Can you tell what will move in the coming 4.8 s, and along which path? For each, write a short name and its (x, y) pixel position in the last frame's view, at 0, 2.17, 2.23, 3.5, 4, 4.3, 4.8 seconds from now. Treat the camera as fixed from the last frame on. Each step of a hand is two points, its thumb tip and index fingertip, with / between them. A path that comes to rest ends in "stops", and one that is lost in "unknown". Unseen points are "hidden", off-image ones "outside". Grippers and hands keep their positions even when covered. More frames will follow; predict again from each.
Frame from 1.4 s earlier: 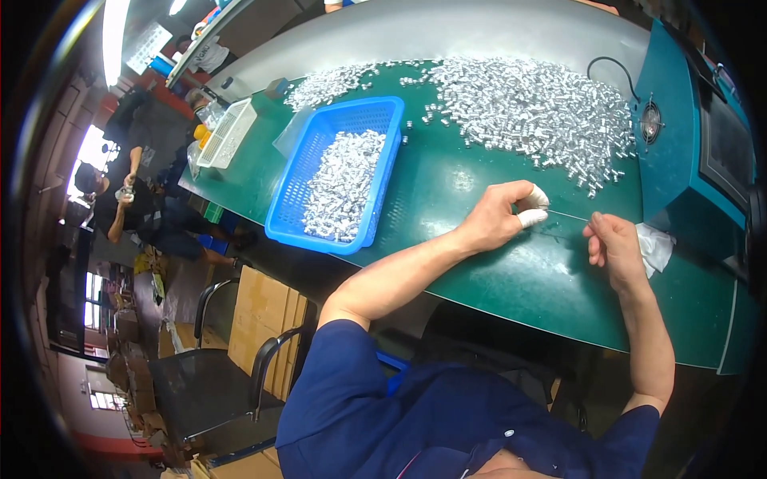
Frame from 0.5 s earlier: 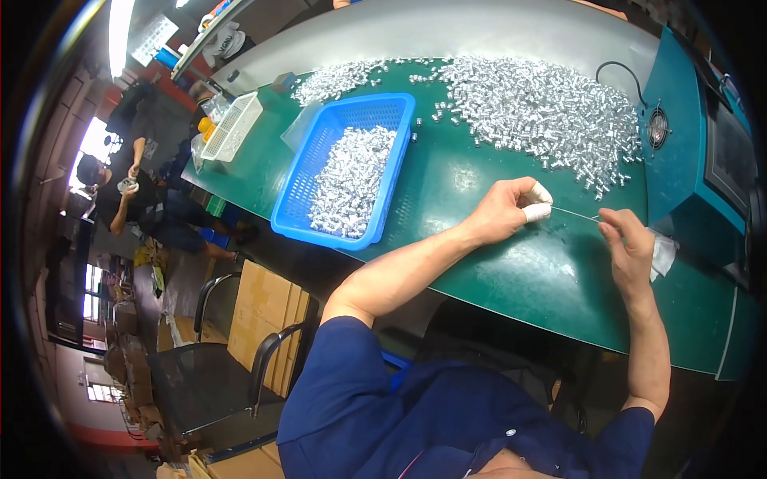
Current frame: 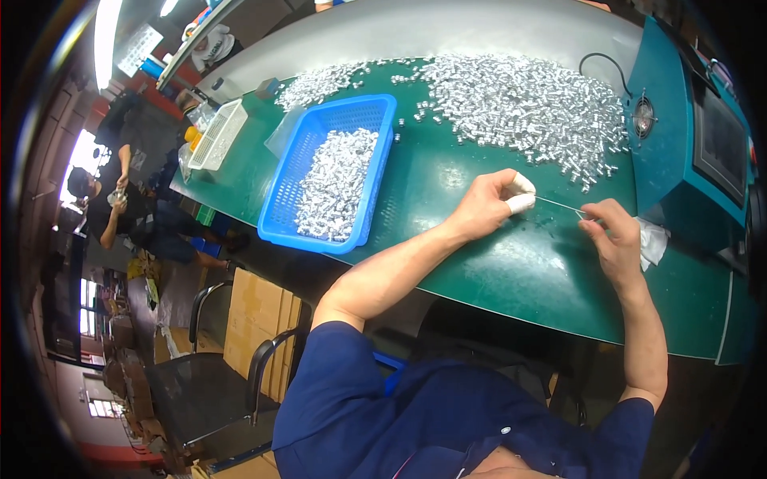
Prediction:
thin metal wire tool: (561, 205) (555, 212) (554, 209) (554, 219) (558, 211) stops
right hand: (588, 216)/(589, 213) (578, 226)/(577, 222) (574, 230)/(573, 226) (578, 220)/(572, 235) (584, 221)/(584, 213) (576, 223)/(573, 221) (582, 215)/(574, 222)

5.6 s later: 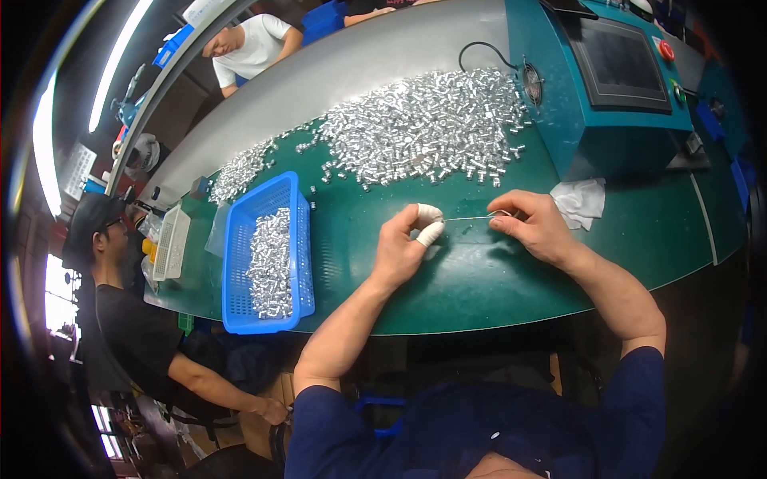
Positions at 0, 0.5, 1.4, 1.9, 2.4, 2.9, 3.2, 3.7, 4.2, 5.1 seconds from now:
right hand: (496, 216)/(495, 215) (494, 216)/(493, 217) (506, 224)/(499, 218) (501, 214)/(495, 205) (496, 221)/(494, 207) (497, 224)/(498, 208) (491, 216)/(489, 224) (500, 212)/(502, 224) (506, 212)/(509, 222) (495, 226)/(494, 208)

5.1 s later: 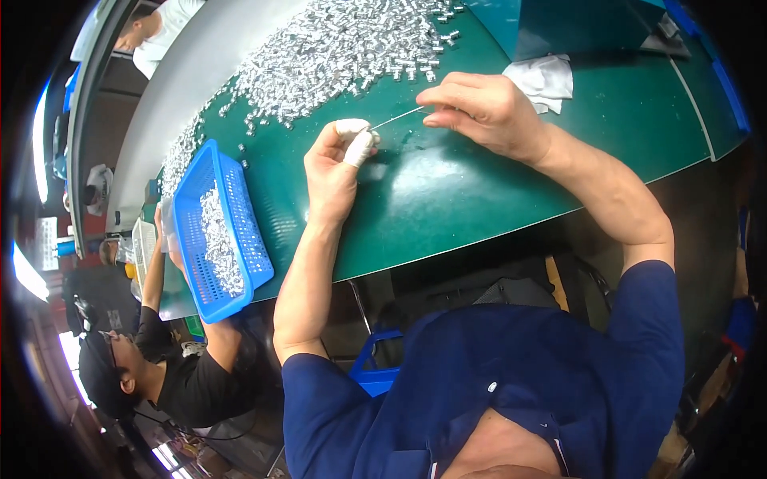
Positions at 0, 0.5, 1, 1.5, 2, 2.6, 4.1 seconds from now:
thin metal wire tool: (399, 116) (396, 129) (403, 129) (403, 135) (400, 127) stops
right hand: (435, 123)/(427, 101) (422, 127)/(428, 132) (425, 119)/(438, 133) (436, 141)/(431, 126) (430, 126)/(424, 115) (424, 128)/(431, 130) (417, 111)/(433, 140)

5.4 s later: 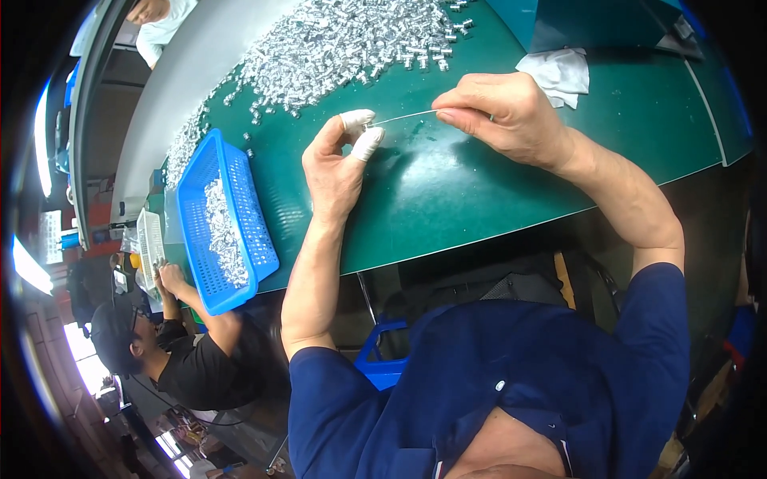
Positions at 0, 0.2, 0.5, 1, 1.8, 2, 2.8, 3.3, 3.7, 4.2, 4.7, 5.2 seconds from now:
thin metal wire tool: (406, 116) (406, 118) (406, 120) (411, 115) (413, 117) (416, 123) (433, 117) (441, 119) (446, 124) (435, 119) (455, 125) (448, 120)
small silver metal fitting: (370, 125) (372, 127) (373, 127) (377, 123) (386, 128) (391, 130) (400, 127) (407, 129) stops
left hand: (378, 134)/(368, 117) (380, 136)/(369, 119) (384, 136)/(371, 119) (374, 131)/(370, 112) (388, 136)/(383, 124) (392, 138)/(388, 125) (407, 134)/(398, 122) (411, 136)/(403, 125) (413, 142)/(405, 133) stops
right hand: (448, 114)/(443, 104) (447, 117)/(443, 109) (446, 118)/(445, 111) (447, 118)/(446, 112) (451, 118)/(447, 106) (444, 121)/(444, 115) (452, 103)/(467, 127) (458, 112)/(466, 123) (476, 122)/(470, 116) (464, 115)/(455, 105) (475, 108)/(485, 123) (472, 110)/(475, 112)

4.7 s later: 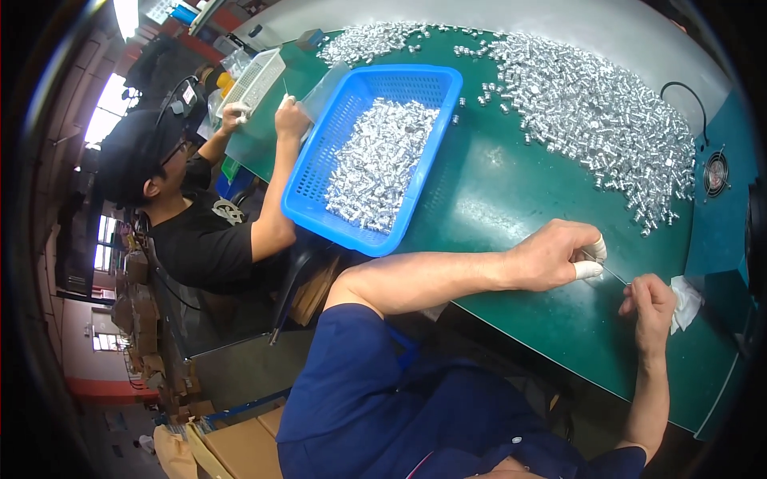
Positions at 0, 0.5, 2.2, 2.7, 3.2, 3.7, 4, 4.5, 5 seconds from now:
thin metal wire tool: (615, 275) (616, 269) (613, 267) (612, 267) (608, 263) (605, 260) (614, 263) stops
small silver metal fitting: (597, 262) (598, 259) (589, 252) (589, 250) (590, 249) (588, 246) stops
left hand: (597, 272)/(596, 257) (597, 271)/(596, 254) (587, 260)/(587, 250) (585, 256)/(586, 245) (587, 257)/(588, 246) (585, 252)/(588, 241) (586, 254)/(586, 243) (583, 247)/(587, 237) (583, 248)/(587, 236)
right hand: (637, 281)/(629, 293) (635, 282)/(634, 283) (634, 277)/(635, 269) (627, 283)/(631, 273) (624, 277)/(620, 279) (624, 276)/(620, 266) (627, 278)/(629, 276) (625, 277)/(624, 276) (630, 268)/(622, 273)

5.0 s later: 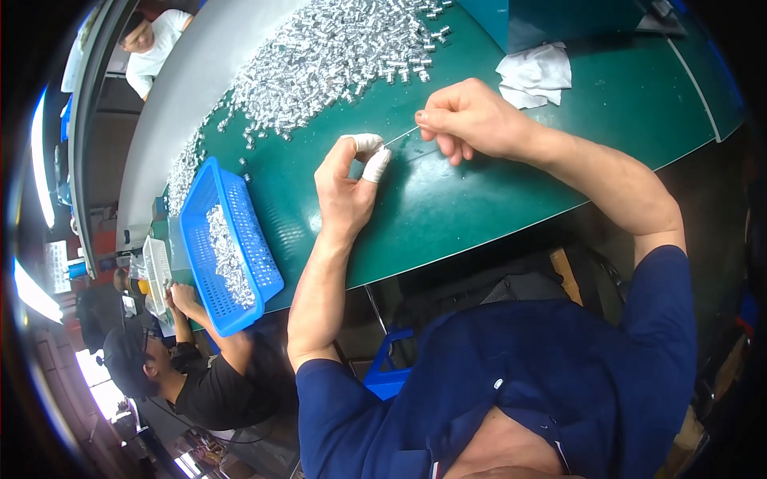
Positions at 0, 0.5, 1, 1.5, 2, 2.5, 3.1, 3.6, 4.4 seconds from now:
thin metal wire tool: (400, 137) (394, 130) (395, 99) (395, 115) (400, 117) (400, 127) (401, 130) (406, 141) (409, 89)
small silver metal fitting: (381, 147) (367, 134) hidden hidden hidden hidden hidden hidden hidden
small silver metal fitting: hidden hidden hidden (335, 131) (358, 143) (367, 146) (379, 142) (393, 143) hidden
left hand: (385, 153)/(376, 144) (372, 143)/(363, 135) (330, 140)/(324, 131) (337, 142)/(329, 131) (355, 147)/(355, 130) (366, 150)/(363, 134) (384, 148)/(375, 134) (392, 152)/(383, 140) (322, 135)/(313, 129)
right hand: (421, 121)/(429, 130) (420, 122)/(446, 122) (430, 85)/(453, 112) (432, 101)/(442, 112) (435, 108)/(431, 105) (433, 122)/(429, 115) (420, 113)/(426, 130) (422, 143)/(424, 131) (438, 78)/(436, 92)

